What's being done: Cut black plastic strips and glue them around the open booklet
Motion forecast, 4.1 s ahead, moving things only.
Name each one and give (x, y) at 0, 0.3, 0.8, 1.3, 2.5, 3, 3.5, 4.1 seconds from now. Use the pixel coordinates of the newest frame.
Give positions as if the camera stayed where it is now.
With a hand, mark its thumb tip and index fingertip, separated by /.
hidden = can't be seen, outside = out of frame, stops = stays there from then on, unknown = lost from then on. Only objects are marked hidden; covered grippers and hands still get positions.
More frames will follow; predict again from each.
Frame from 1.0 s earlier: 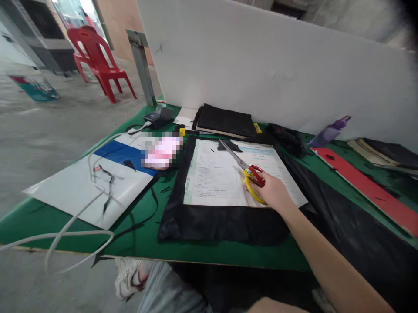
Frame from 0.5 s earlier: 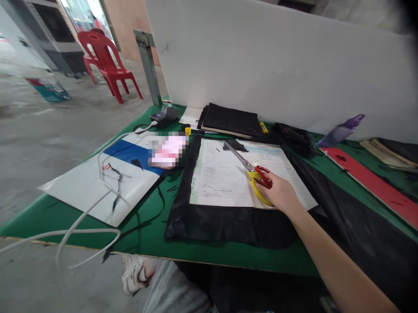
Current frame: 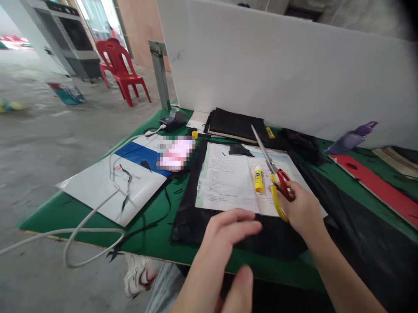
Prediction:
red and yellow handled scissors: (275, 177) (259, 202) (193, 191) (187, 189) (87, 237) (88, 236) (107, 230) (121, 227)
left hand: (240, 260)/(261, 233) (243, 232)/(248, 214) (201, 205)/(200, 199) (191, 205)/(178, 197) (71, 231)/(93, 227) (63, 247)/(85, 250) (85, 241)/(94, 249) (98, 238)/(111, 246)
right hand: (271, 188)/(278, 189) (244, 227)/(240, 236) (216, 225)/(205, 209) (203, 216)/(198, 235) (198, 240)/(189, 239) (201, 239)/(193, 242) stops

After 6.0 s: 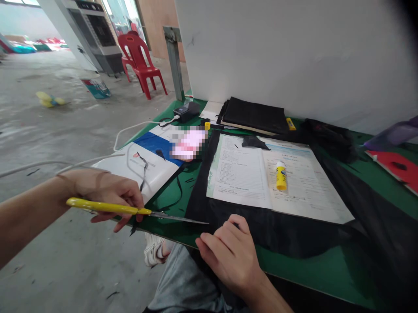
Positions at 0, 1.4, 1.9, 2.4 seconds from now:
red and yellow handled scissors: (147, 213) (115, 223) (194, 223) (203, 220)
left hand: (129, 219)/(135, 226) (109, 222)/(111, 222) (194, 252)/(183, 276) (202, 233)/(205, 256)
right hand: (204, 239)/(205, 241) (223, 234)/(220, 211) (212, 275)/(210, 269) (224, 256)/(231, 274)

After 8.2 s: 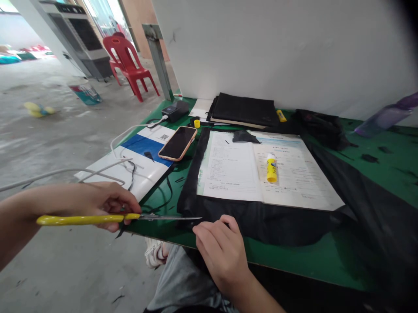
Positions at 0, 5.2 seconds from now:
red and yellow handled scissors: (134, 217) (142, 226)
left hand: (120, 226)/(135, 213) (129, 239)/(140, 222)
right hand: (203, 235)/(193, 232) (204, 228)/(204, 239)

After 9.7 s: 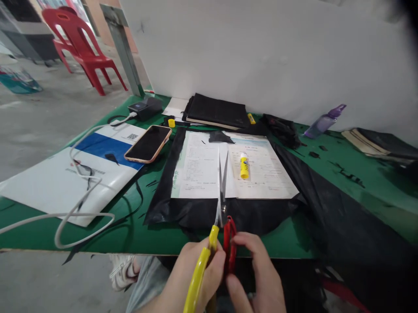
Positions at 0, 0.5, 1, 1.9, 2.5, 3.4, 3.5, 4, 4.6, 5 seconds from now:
red and yellow handled scissors: (221, 228) (256, 243) (311, 236) (255, 236) (251, 231) (248, 228) (249, 228) stops
right hand: (229, 275)/(238, 239) (245, 284)/(241, 232) (299, 252)/(310, 230) (273, 245)/(268, 226) (269, 237)/(265, 219) (268, 232)/(264, 218) (269, 232)/(264, 217) (268, 233)/(262, 218) (266, 231)/(263, 218) (265, 229)/(264, 219)

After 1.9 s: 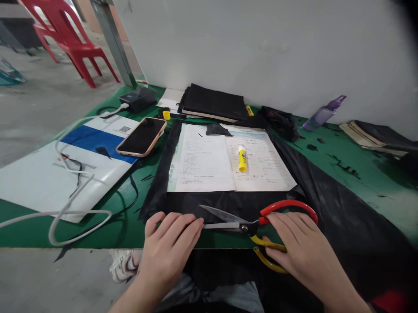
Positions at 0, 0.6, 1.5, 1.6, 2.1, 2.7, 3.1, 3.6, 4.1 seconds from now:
red and yellow handled scissors: (253, 228) (250, 223) (247, 220) (247, 220) (247, 219) (249, 219) (250, 218) (250, 219) (239, 218)
right hand: (271, 236)/(266, 218) (268, 228)/(263, 211) (266, 224)/(262, 210) (267, 224)/(262, 210) (267, 225)/(261, 210) (265, 223)/(262, 210) (264, 221)/(262, 211) (262, 226)/(262, 213) (251, 225)/(251, 210)

